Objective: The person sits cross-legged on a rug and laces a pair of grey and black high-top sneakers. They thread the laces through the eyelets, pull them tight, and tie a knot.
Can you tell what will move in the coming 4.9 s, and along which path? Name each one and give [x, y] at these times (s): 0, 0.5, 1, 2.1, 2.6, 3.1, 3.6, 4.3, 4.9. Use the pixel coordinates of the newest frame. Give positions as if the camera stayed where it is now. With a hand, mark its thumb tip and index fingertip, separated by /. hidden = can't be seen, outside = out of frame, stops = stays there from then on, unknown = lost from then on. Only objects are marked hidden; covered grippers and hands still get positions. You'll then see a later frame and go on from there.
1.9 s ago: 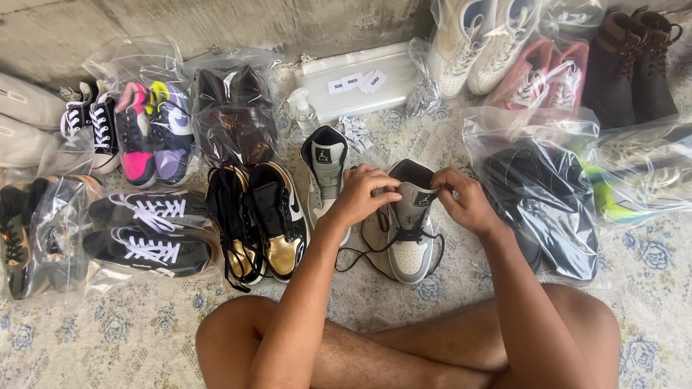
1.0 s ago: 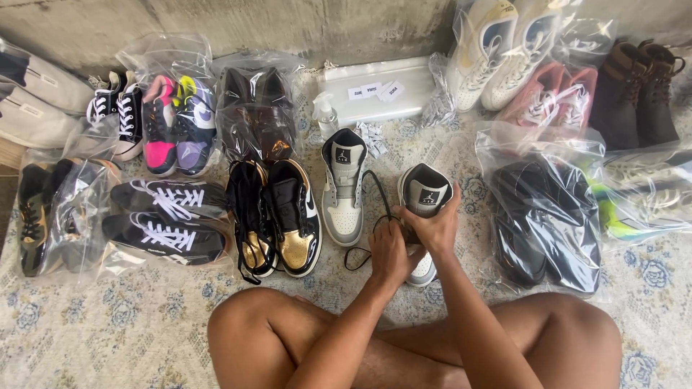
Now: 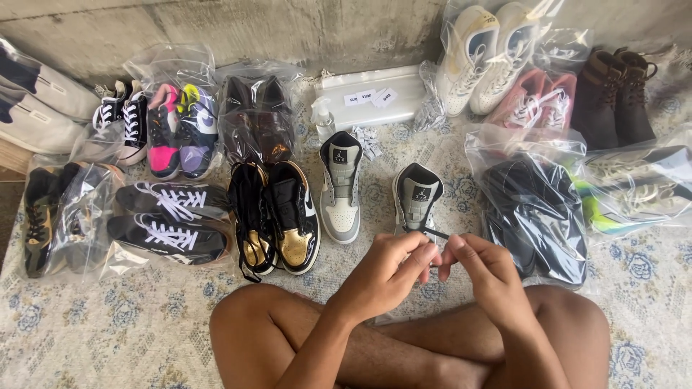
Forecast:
grey and white high-top sneaker: [416, 214] [416, 214] [416, 214] [416, 214] [414, 222] [413, 224] [411, 226] [412, 220] [434, 213]
black shoelace: [428, 232] [442, 253] [411, 228] [409, 266] [414, 250] [413, 240] [411, 240] [412, 236] [443, 237]
left hand: [438, 252]/[439, 267] [459, 305]/[463, 296] [381, 320]/[381, 313] [427, 301]/[430, 305] [408, 237]/[402, 240] [417, 250]/[399, 245] [411, 244]/[386, 237] [389, 234]/[386, 239] [406, 219]/[387, 212]
right hand: [456, 242]/[440, 263] [448, 242]/[434, 262] [427, 210]/[408, 207] [397, 234]/[383, 235] [408, 266]/[404, 269] [428, 255]/[418, 262] [429, 249]/[432, 257] [390, 257]/[435, 229] [412, 248]/[426, 243]

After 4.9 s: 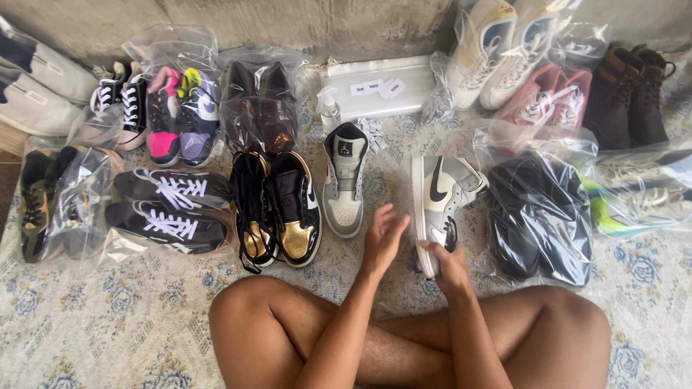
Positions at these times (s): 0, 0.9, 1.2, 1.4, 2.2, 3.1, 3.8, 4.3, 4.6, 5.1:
grey and white high-top sneaker: [441, 207] [399, 209] [403, 215] [418, 208] [425, 208] [413, 204] [404, 207] [390, 203] [378, 198] [387, 191]
black shoelace: [449, 232] [408, 244] [402, 252] [416, 248] hidden [409, 244] [400, 233] [383, 230] [380, 242] [390, 238]
left hand: [412, 214]/[392, 205] [381, 202]/[372, 185] [367, 207]/[356, 173] [406, 242]/[393, 204] [424, 264]/[396, 203] [407, 208]/[421, 203] [414, 235]/[383, 198] [422, 222]/[369, 195] [380, 205]/[364, 200] [410, 215]/[375, 184]
right hand: [417, 242]/[430, 237] [383, 272]/[401, 230] [385, 270]/[419, 223] [394, 248]/[437, 222] [394, 249]/[442, 219] [386, 251]/[428, 219] [386, 250]/[423, 228] [381, 256]/[415, 229] [393, 253]/[397, 232] [390, 249]/[413, 226]

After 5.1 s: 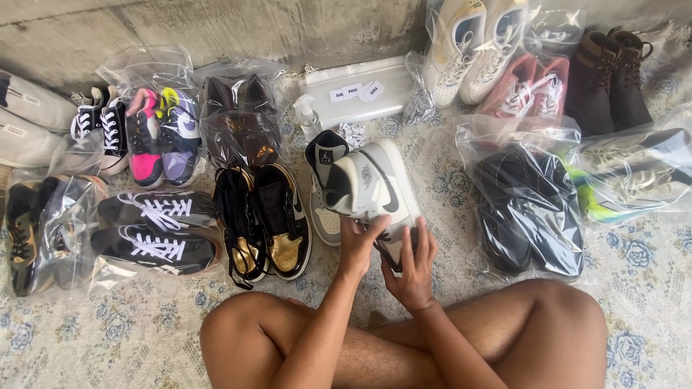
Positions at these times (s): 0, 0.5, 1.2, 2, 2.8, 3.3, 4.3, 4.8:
grey and white high-top sneaker: [373, 194] [391, 204] [399, 211] [407, 209] stops
black shoelace: [382, 240] [391, 229] [400, 229] [407, 228] [406, 227] [405, 227] [419, 230] [423, 251]
left hand: [399, 216]/[362, 188] [405, 232]/[368, 194] [395, 229]/[383, 229] [401, 237]/[400, 243] [396, 234]/[395, 246] [398, 231]/[405, 238] [327, 212]/[355, 244] outside
right hand: [384, 251]/[404, 226] [387, 257]/[413, 220] [404, 235]/[416, 227] [402, 239]/[422, 229] [401, 234]/[414, 235] [404, 234]/[410, 235] [544, 181]/[520, 199] outside

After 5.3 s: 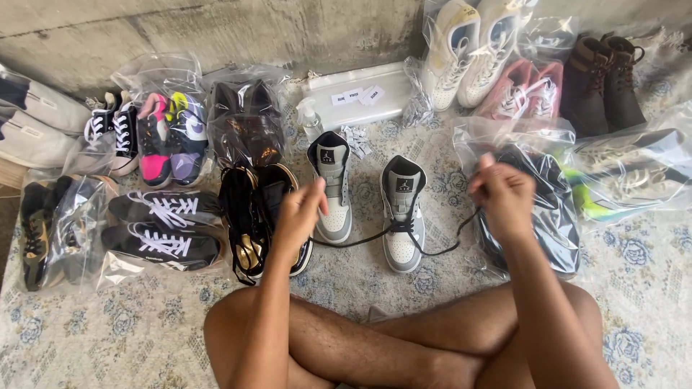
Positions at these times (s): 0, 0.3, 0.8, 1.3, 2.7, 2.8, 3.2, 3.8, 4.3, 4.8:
left hand: [320, 183]/[326, 212] [365, 241]/[349, 241] [399, 237]/[392, 236] [392, 240]/[390, 236] [385, 232]/[393, 231] [388, 233]/[392, 236] [399, 243]/[400, 241] [391, 244]/[403, 233] [379, 228]/[380, 234] [353, 228]/[356, 224]
right hand: [488, 159]/[477, 188] [436, 228]/[448, 220] [410, 238]/[415, 239] [408, 245]/[413, 250] [432, 224]/[423, 213] [417, 231]/[409, 236] [400, 248]/[393, 247] [396, 251]/[394, 261] [411, 248]/[414, 272] [504, 232]/[510, 267]

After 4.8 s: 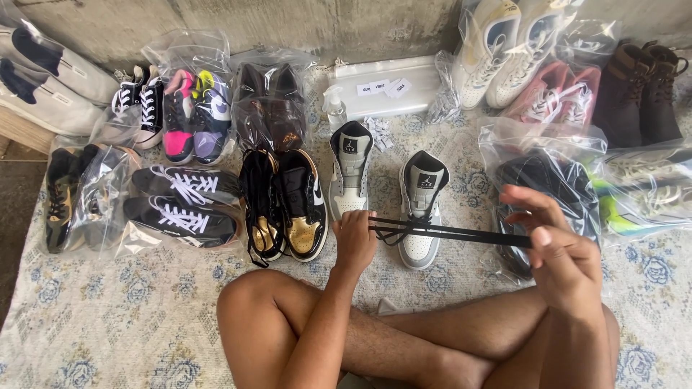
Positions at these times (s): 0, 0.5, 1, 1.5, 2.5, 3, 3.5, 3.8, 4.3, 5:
black shoelace: [424, 228] [412, 228] [395, 236] [404, 229] [404, 228] [408, 230] [420, 220] [419, 211] [423, 219] [420, 228]
left hand: [371, 223]/[373, 218] [366, 251]/[379, 254] [363, 271]/[358, 263] [406, 226]/[399, 222] [393, 215]/[394, 223] [397, 215]/[399, 224] [387, 200]/[393, 210] [363, 200]/[368, 220] [398, 196]/[403, 203] [394, 263]/[378, 277]
right hand: [538, 237]/[541, 273] [491, 217]/[491, 249] [417, 238]/[412, 249] [409, 229]/[412, 235] [411, 233]/[419, 234] [426, 224]/[420, 230] [478, 205]/[465, 222] [551, 207]/[538, 238] [495, 197]/[497, 220] [433, 242]/[459, 244]

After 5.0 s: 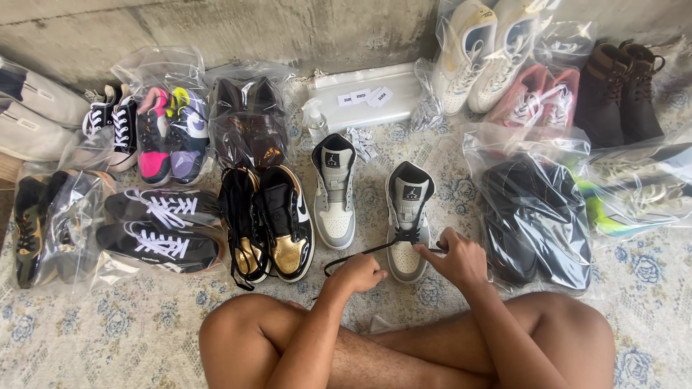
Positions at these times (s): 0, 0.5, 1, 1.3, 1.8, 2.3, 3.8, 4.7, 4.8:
black shoelace: [407, 236] [407, 236] [408, 235] [411, 230] [416, 244] [386, 245] [402, 232] [406, 235] [407, 235]
left hand: [383, 273]/[366, 288] [395, 245]/[387, 239] [392, 257]/[390, 253] [408, 262]/[407, 264] [418, 230]/[421, 221] [427, 259]/[432, 247] [364, 212]/[369, 203] [350, 209]/[353, 199] [352, 208]/[353, 198]
right hand: [420, 249]/[446, 249] [419, 250]/[422, 249] [431, 242]/[431, 251] [452, 230]/[447, 245] [402, 218]/[412, 236] [361, 185]/[363, 196] [418, 237]/[412, 221] [479, 280]/[467, 261] [474, 279]/[463, 263]

